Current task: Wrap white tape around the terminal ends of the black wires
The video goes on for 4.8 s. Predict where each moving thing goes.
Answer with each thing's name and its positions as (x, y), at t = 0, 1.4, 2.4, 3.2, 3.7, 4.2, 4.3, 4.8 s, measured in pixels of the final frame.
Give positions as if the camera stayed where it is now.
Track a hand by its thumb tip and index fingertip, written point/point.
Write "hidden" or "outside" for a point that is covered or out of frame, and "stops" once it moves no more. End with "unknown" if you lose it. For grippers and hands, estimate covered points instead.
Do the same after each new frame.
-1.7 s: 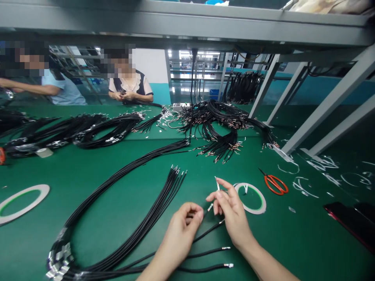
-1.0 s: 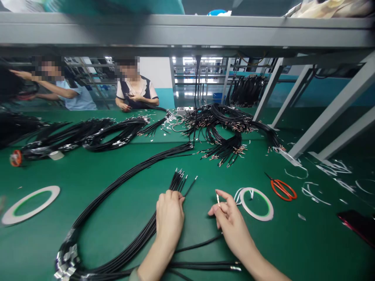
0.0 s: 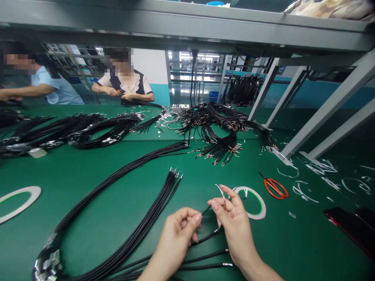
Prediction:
black wire with metal terminal: (205, 212) (191, 242) (190, 266) (190, 234) (206, 221) (205, 211) (207, 208) (198, 191)
strip of white tape: (221, 193) (199, 212) (204, 217) (216, 210) (223, 205) (220, 206) (218, 211) (204, 199)
left hand: (204, 213)/(201, 220) (212, 225)/(200, 204) (215, 227)/(202, 206) (197, 215)/(202, 208) (206, 222)/(210, 223) (206, 218)/(211, 207) (206, 214)/(213, 205) (198, 205)/(199, 195)
right hand: (213, 203)/(219, 189) (209, 222)/(197, 202) (212, 212)/(197, 213) (220, 203)/(214, 203) (217, 211)/(218, 206) (224, 207)/(219, 208) (222, 210)/(216, 214) (206, 197)/(200, 201)

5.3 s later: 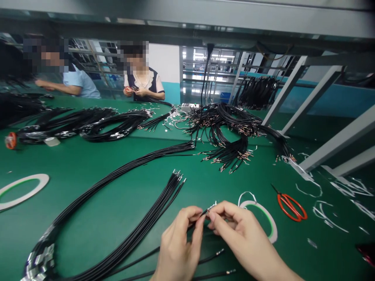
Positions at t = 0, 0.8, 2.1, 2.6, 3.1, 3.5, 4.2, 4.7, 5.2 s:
left hand: (201, 223)/(202, 213) (200, 227)/(211, 208) (201, 212)/(206, 202) (201, 218)/(204, 205) (201, 220)/(209, 208) (203, 212)/(205, 208) (200, 219)/(204, 206) (200, 220)/(208, 210) (200, 220)/(207, 208)

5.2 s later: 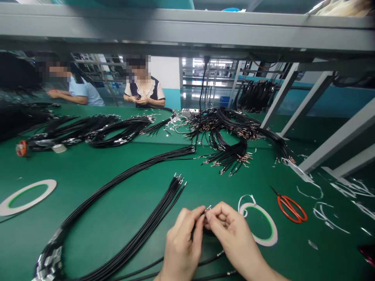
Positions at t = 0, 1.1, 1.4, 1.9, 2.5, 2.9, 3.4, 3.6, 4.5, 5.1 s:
strip of white tape: (209, 208) (208, 208) (208, 208) (210, 209) (208, 219) (209, 213) (208, 211) (209, 211) (207, 212) (204, 214)
left hand: (201, 222)/(207, 210) (207, 214)/(205, 211) (202, 218)/(203, 208) (201, 223)/(208, 211) (199, 221)/(194, 206) (199, 222)/(198, 209) (199, 224)/(202, 211) (199, 225)/(203, 212) (205, 218)/(207, 214) (203, 209)/(204, 215)
right hand: (208, 213)/(208, 222) (207, 213)/(206, 222) (208, 214)/(207, 222) (209, 215)/(207, 223) (212, 229)/(204, 223) (214, 216)/(210, 222) (211, 216)/(207, 218) (211, 217)/(208, 222) (209, 216)/(208, 224) (206, 216)/(202, 220)

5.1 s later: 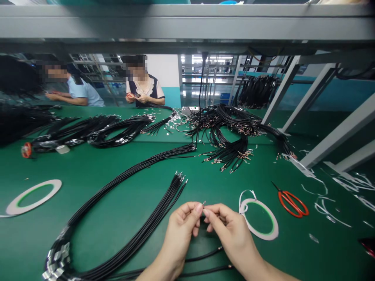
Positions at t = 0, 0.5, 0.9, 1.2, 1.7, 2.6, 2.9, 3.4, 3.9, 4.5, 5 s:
strip of white tape: (204, 210) (205, 208) (206, 208) (206, 209) (207, 208) (205, 209) (204, 209) (205, 208) (205, 207) (215, 197) (218, 198)
left hand: (204, 205)/(205, 211) (205, 206)/(204, 207) (206, 206)/(205, 211) (205, 205)/(205, 215) (206, 207)/(205, 216) (206, 207)/(204, 216) (205, 206)/(203, 215) (205, 209)/(203, 222) (206, 211)/(204, 221) (204, 213)/(205, 213) (208, 211)/(208, 217)
right hand: (207, 212)/(203, 215) (206, 212)/(205, 218) (207, 211)/(207, 219) (208, 209)/(207, 218) (209, 208)/(208, 216) (207, 209)/(207, 220) (208, 209)/(205, 209) (207, 206)/(203, 211) (206, 205)/(203, 211) (217, 196)/(214, 191) (214, 200)/(216, 188)

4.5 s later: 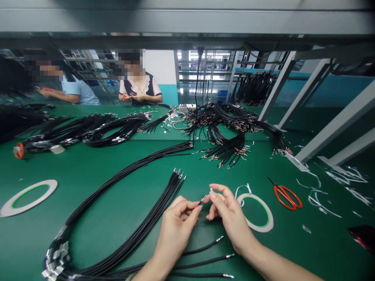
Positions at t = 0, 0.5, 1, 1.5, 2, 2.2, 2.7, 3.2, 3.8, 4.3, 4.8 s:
black wire with metal terminal: (199, 205) (203, 207) (193, 224) (172, 196) hidden hidden hidden hidden hidden hidden hidden
black wire with metal terminal: (207, 246) (207, 246) (203, 230) (199, 216) (196, 204) (199, 207) (194, 209) (187, 202) (189, 204) (183, 203) (186, 198)
strip of white tape: (212, 193) (215, 193) (212, 191) (211, 193) (213, 189) (214, 191) (208, 198) (200, 201) (196, 206) (199, 214) (204, 200)
left hand: (202, 208)/(202, 208) (205, 206)/(205, 212) (204, 228)/(209, 227) (169, 199)/(169, 202) (191, 208)/(191, 210) (199, 209)/(199, 219) (199, 209)/(197, 220) (193, 204)/(191, 200) (194, 207)/(197, 203) (194, 205)/(194, 208) (192, 205)/(193, 203)
right hand: (213, 192)/(211, 187) (210, 196)/(212, 184) (212, 193)/(211, 185) (210, 195)/(210, 186) (209, 194)/(213, 181) (210, 196)/(213, 181) (198, 206)/(206, 188) (204, 202)/(197, 196) (200, 207)/(193, 199) (198, 210)/(192, 193) (207, 198)/(202, 200)

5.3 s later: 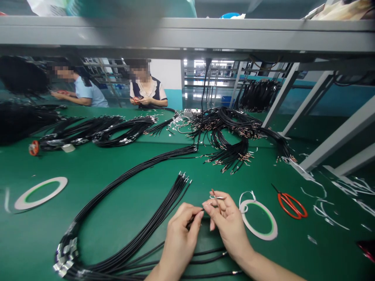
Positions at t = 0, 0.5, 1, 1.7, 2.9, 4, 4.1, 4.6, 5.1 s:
black wire with metal terminal: (200, 211) (202, 208) (205, 212) (208, 211) (206, 211) (203, 211) stops
strip of white tape: (216, 197) (211, 206) (209, 210) (212, 209) (209, 210) (219, 225) stops
left hand: (202, 214)/(207, 215) (202, 214)/(206, 207) (203, 220)/(208, 214) (203, 222)/(212, 211) (203, 220)/(209, 208) (206, 207)/(205, 213) (205, 207)/(204, 214) (202, 210)/(204, 205) (200, 216)/(202, 207)
right hand: (207, 204)/(211, 194) (214, 208)/(210, 212) (212, 211)/(209, 219) (212, 210)/(210, 218) (211, 210)/(210, 218) (207, 213)/(204, 222) (206, 214)/(203, 223) (208, 211)/(204, 216) (208, 213)/(205, 219)

